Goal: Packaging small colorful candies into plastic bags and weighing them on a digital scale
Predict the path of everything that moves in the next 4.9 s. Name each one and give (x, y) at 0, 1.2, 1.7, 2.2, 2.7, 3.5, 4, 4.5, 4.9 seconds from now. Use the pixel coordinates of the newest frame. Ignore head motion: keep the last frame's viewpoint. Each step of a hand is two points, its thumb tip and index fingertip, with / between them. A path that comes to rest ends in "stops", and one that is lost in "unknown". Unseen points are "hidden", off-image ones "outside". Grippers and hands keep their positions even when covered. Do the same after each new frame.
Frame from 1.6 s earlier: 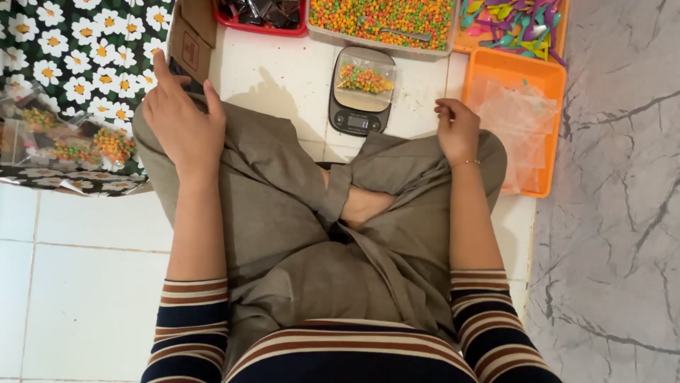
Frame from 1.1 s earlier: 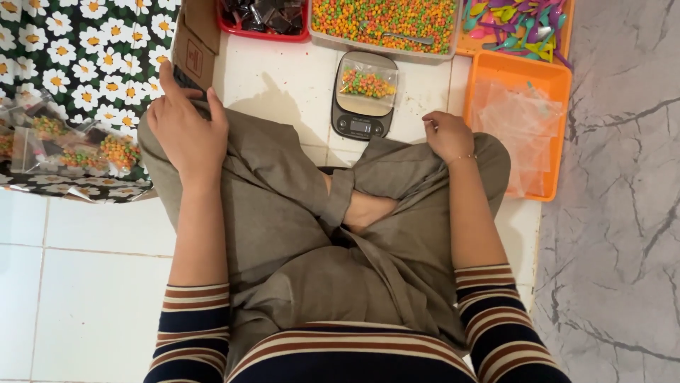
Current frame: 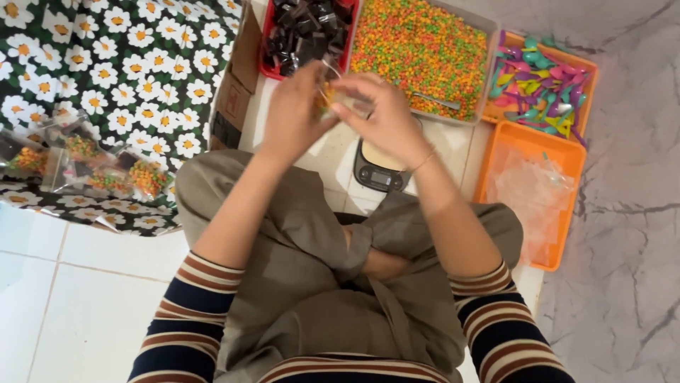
clear plastic bag of candies: (327, 94) (285, 90) (377, 171) (421, 277) (426, 300) (406, 302) (338, 296) (63, 174) (106, 172)
small dark sachet: hidden (344, 45) (375, 178) (428, 282) (433, 303) (415, 294) (337, 293) hidden hidden
left hand: (340, 111)/(321, 62) (304, 118)/(266, 52) (387, 187)/(378, 155) (428, 266)/(438, 256) (437, 289)/(442, 279) (419, 282)/(429, 282) (343, 283)/(339, 278) (88, 174)/(90, 179) (141, 185)/(127, 176)
right hand: (335, 110)/(331, 86) (339, 79)/(336, 49) (371, 191)/(378, 176) (431, 277)/(446, 276) (458, 292)/(463, 287) (436, 277)/(437, 273) (389, 263)/(395, 248) (387, 250)/(389, 227) (392, 239)/(393, 219)

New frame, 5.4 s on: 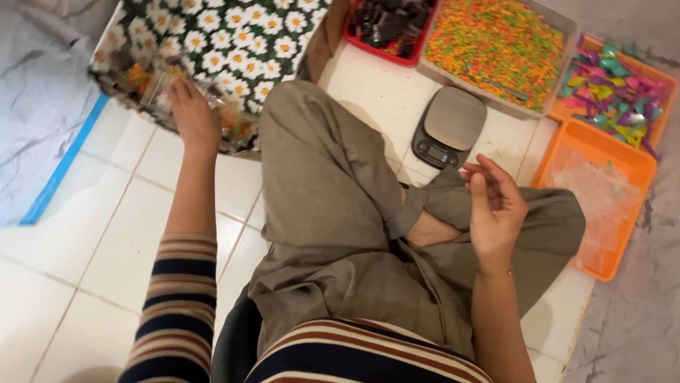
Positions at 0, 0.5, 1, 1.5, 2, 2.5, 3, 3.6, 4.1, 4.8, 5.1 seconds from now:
clear plastic bag of candies: (202, 98) (223, 99) stops
clear plastic bag: hidden hidden hidden (552, 191) (549, 141) (536, 141) (535, 157) (541, 146) (542, 117) (554, 109) (554, 110)
small teal plastic spoon: hidden hidden hidden hidden hidden hidden hidden hidden hidden (613, 94) (563, 107)
left hand: (220, 114)/(186, 81) (431, 95)/(439, 56) (407, 110)/(409, 87) (417, 114)/(420, 94) (537, 157)/(535, 151) (529, 163)/(527, 160) (517, 169)/(514, 168) (534, 164)/(567, 126) (542, 142)/(563, 106) (559, 135)/(566, 92) (555, 137)/(568, 93)
right hand: (475, 174)/(479, 156) (582, 215)/(585, 204) (575, 196)/(590, 191) (553, 184)/(551, 182) (529, 170)/(541, 152) (527, 170)/(534, 150) (551, 164)/(553, 154) (556, 151)/(572, 141) (556, 124)/(547, 123) (629, 92)/(656, 76) (572, 112)/(572, 101)

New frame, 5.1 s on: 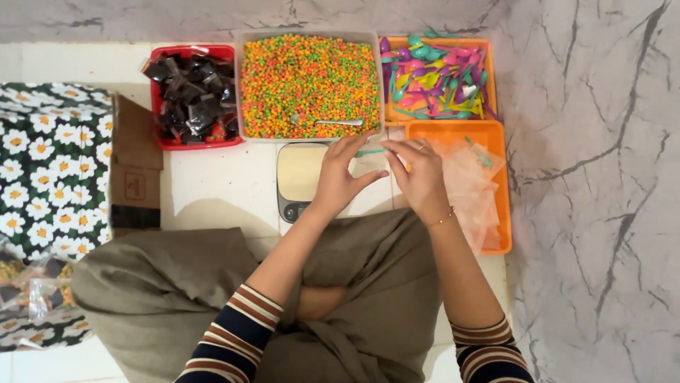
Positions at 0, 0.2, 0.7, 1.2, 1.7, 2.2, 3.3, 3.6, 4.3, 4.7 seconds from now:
clear plastic bag: (370, 155) (356, 164) (285, 152) (219, 108) (227, 104) (245, 103) (254, 107) (259, 105) (254, 101) (252, 108)
small teal plastic spoon: (374, 152) (356, 165) (285, 150) (220, 110) (228, 105) (244, 101) (252, 106) (258, 103) (256, 101) (252, 107)
metal spoon: (330, 121) (330, 121) (331, 129) (328, 121) (318, 86) (316, 81) (325, 118) (324, 81) (342, 89) (329, 110)
left hand: (388, 177)/(375, 131) (373, 180)/(362, 139) (310, 166)/(285, 123) (247, 121)/(205, 82) (244, 115)/(219, 82) (258, 114)/(235, 79) (267, 124)/(242, 84) (273, 121)/(246, 82) (269, 112)/(247, 81) (273, 126)/(243, 86)
right hand: (385, 153)/(379, 144) (370, 161)/(365, 158) (354, 121)/(351, 114) (348, 118)/(347, 117) (329, 84)/(326, 84) (347, 66)/(339, 70) (353, 108)/(347, 112) (359, 65)/(347, 72) (348, 83)/(345, 92) (359, 102)/(351, 106)

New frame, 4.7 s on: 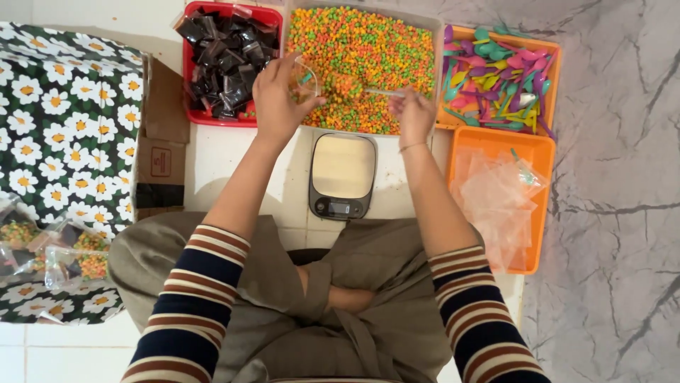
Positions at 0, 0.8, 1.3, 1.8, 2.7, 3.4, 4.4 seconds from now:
clear plastic bag: (304, 81) (320, 74) (305, 77) (324, 75) (342, 110) (338, 144) (358, 135)
small teal plastic spoon: (304, 79) (322, 74) hidden hidden hidden hidden hidden
metal spoon: (373, 90) (397, 60) (379, 92) (358, 69) hidden (379, 98) (379, 98)
left hand: (321, 103)/(300, 55) (330, 85)/(322, 62) (322, 95)/(300, 50) (337, 100)/(313, 56) (347, 161)/(334, 111) (342, 212)/(315, 168) (244, 235)/(187, 217)
right hand: (410, 88)/(400, 91) (430, 59)/(419, 58) (418, 91)/(406, 93) (382, 75)/(375, 69) (367, 125)/(365, 129) (370, 202)/(370, 199) (408, 162)/(411, 149)

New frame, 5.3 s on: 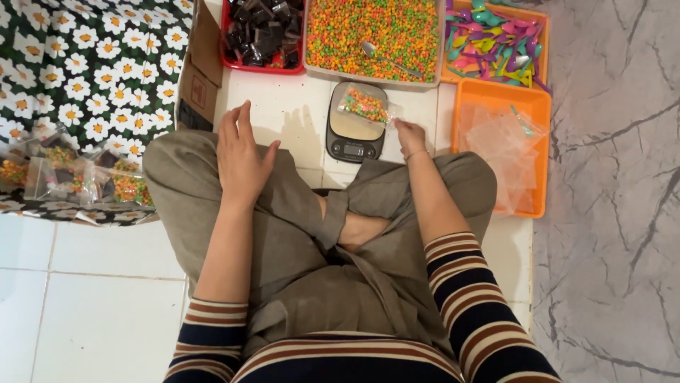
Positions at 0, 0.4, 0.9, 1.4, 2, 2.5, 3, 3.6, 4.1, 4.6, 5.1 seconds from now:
clear plastic bag: (368, 106) (372, 105) (292, 58) (199, 50) (209, 53) (281, 80) (346, 156) (363, 203) (373, 214) (368, 214) (360, 217)
small dark sachet: hidden hidden hidden hidden (267, 28) (300, 77) (347, 153) (372, 196) (384, 205) (383, 206) (374, 209)
left hand: (278, 144)/(247, 102) (311, 136)/(284, 87) (315, 90)/(288, 43) (237, 68)/(189, 26) (244, 71)/(198, 26) (310, 106)/(297, 57) (371, 179)/(345, 143) (387, 190)/(365, 178) (388, 194)/(385, 182) (385, 198)/(382, 182) (373, 196)/(371, 187)
right hand: (394, 119)/(399, 123) (388, 104)/(390, 101) (308, 37)/(306, 27) (270, 78)/(265, 60) (264, 29)/(264, 24) (299, 98)/(297, 76) (347, 172)/(361, 168) (366, 219)/(382, 210) (390, 199)/(396, 190) (389, 197)/(390, 192) (375, 195)/(377, 193)

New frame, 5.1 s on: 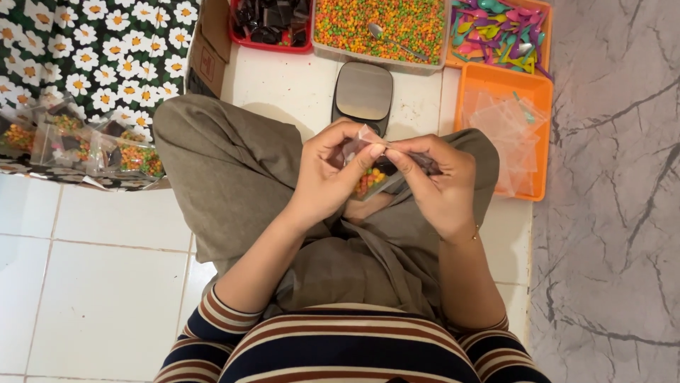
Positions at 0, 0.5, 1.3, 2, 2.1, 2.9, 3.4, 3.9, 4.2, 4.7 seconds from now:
clear plastic bag: (373, 166) (333, 154) (113, 145) (117, 140) (114, 138) (161, 103) hidden hidden hidden hidden
small dark sachet: (385, 165) (350, 153) (192, 134) (123, 125) (120, 127) hidden hidden hidden hidden hidden
empty clear plastic bag: hidden hidden hidden hidden hidden hidden (493, 128) (505, 93) (479, 81) (491, 86)
left hand: (384, 150)/(382, 142) (348, 147)/(345, 139) (103, 135)/(100, 138) (150, 159)/(132, 156) (152, 162)/(125, 151) (337, 71)/(338, 56) (376, 100)/(379, 90) (449, 107)/(454, 103) (461, 100)/(466, 97) (438, 96)/(420, 77)
right hand: (386, 152)/(388, 150) (374, 148)/(376, 143) (334, 126)/(333, 105) (355, 111)/(352, 95) (362, 109)/(360, 93) (526, 126)/(528, 119) (483, 134)/(505, 122) (505, 102)/(506, 99) (456, 111)/(471, 93) (498, 95)/(508, 91)

